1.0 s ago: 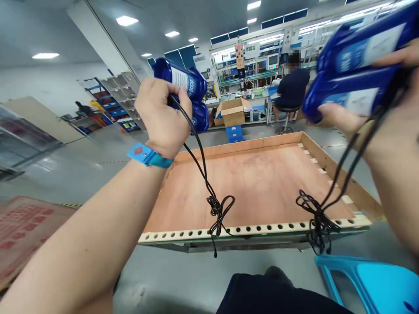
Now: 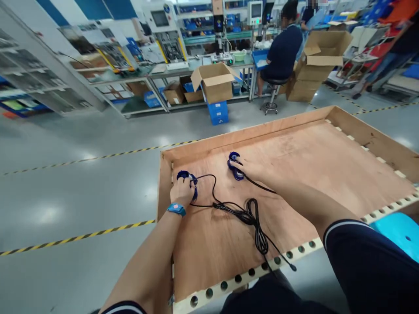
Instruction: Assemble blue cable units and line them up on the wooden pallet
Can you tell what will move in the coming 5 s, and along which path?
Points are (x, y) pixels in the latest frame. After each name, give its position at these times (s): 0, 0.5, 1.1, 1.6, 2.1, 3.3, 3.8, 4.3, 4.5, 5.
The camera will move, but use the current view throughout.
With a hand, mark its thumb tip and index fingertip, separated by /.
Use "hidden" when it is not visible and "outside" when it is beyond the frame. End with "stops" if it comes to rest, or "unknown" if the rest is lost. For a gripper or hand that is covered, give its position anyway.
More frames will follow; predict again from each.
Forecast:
pair of blue cable units: (188, 185) (188, 188) (190, 189) (189, 192) (188, 192) (189, 191) (174, 173) (188, 170) stops
pair of blue cable units: (247, 159) (237, 167) stops
left hand: (192, 183)/(189, 182) (193, 196)/(185, 188) (194, 200)/(186, 188) (197, 211)/(182, 201) (202, 224)/(181, 216) (210, 211)/(192, 196) unknown

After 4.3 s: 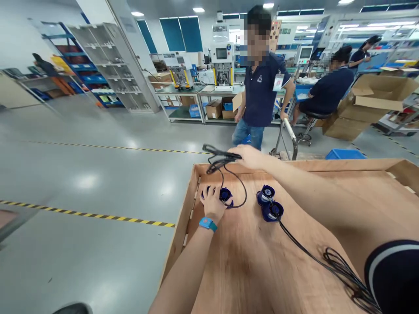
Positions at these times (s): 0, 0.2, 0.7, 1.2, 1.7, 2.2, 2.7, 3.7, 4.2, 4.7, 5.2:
pair of blue cable units: (218, 195) (215, 195) (216, 191) (207, 193) (210, 191) (208, 190) (210, 188) (207, 190) stops
pair of blue cable units: (269, 203) (269, 203) (269, 203) (269, 203) (269, 203) (269, 203) (269, 203) (267, 210) (269, 209) (250, 202) (248, 195)
left hand: (229, 197)/(220, 188) (224, 197)/(218, 188) (213, 197)/(212, 180) (203, 197)/(205, 181) (218, 194)/(217, 180) (219, 188)/(217, 178) (221, 187)/(217, 178) (253, 210)/(261, 202) (274, 216)/(274, 204) (254, 205)/(251, 202) (248, 208)/(238, 187)
right hand: (236, 159)/(227, 154) (229, 166)/(220, 164) (223, 187)/(220, 177) (217, 196)/(212, 178) (243, 164)/(243, 166) (245, 188)/(241, 185) (260, 178)/(254, 169) (391, 293)/(378, 281) outside/(363, 286) unknown

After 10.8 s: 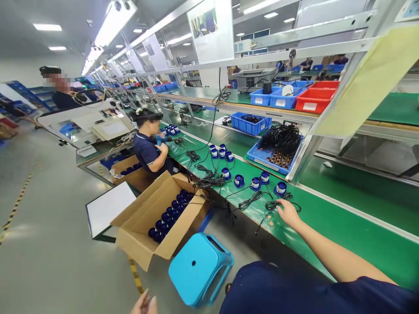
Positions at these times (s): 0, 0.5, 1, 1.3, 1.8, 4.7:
right hand: (277, 205)/(274, 200) (244, 165)/(242, 165) (218, 159)/(217, 150) (220, 156)/(218, 154) (219, 158)/(217, 156) unknown

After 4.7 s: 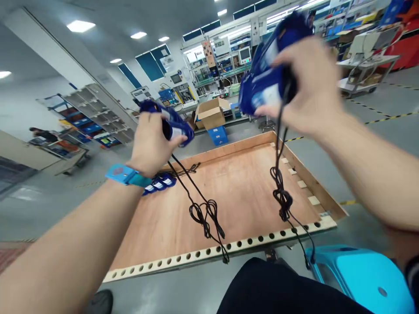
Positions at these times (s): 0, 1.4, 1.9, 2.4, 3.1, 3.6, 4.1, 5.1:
pair of blue cable units: (168, 124) (192, 179) (192, 179) (192, 179) (192, 179) (192, 179) (180, 202) (168, 213)
pair of blue cable units: (275, 70) (181, 199) stops
wooden pallet tray: (219, 201) (219, 201) (212, 207) (201, 213) (182, 239) (168, 236) stops
left hand: (188, 138)/(168, 118) (155, 195)/(155, 192) (118, 273)/(135, 267) (112, 278)/(121, 276) (86, 308)/(100, 303) (101, 254)/(106, 241) (143, 206)/(152, 200) (149, 217)/(154, 207)
right hand: (244, 121)/(253, 85) (259, 246)/(263, 249) unknown

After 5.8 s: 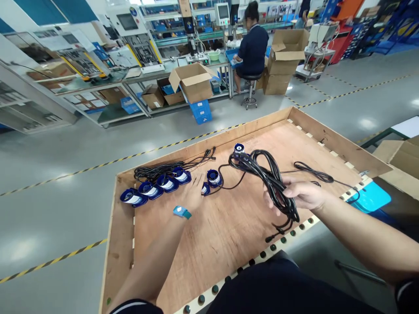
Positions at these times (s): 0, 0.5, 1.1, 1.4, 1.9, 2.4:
pair of blue cable units: (211, 182) (208, 183) (206, 172) (204, 168) (195, 170) (212, 162)
left hand: (200, 193)/(205, 173) (221, 187)/(193, 179) (216, 165)/(193, 164) (206, 169)/(192, 161) (196, 169)/(189, 162) (229, 165)/(231, 154)
right hand: (285, 196)/(267, 190) (208, 131)/(205, 124) (192, 156)/(188, 155) (202, 156)/(202, 154) (208, 171)/(202, 156) (302, 193)/(305, 181)

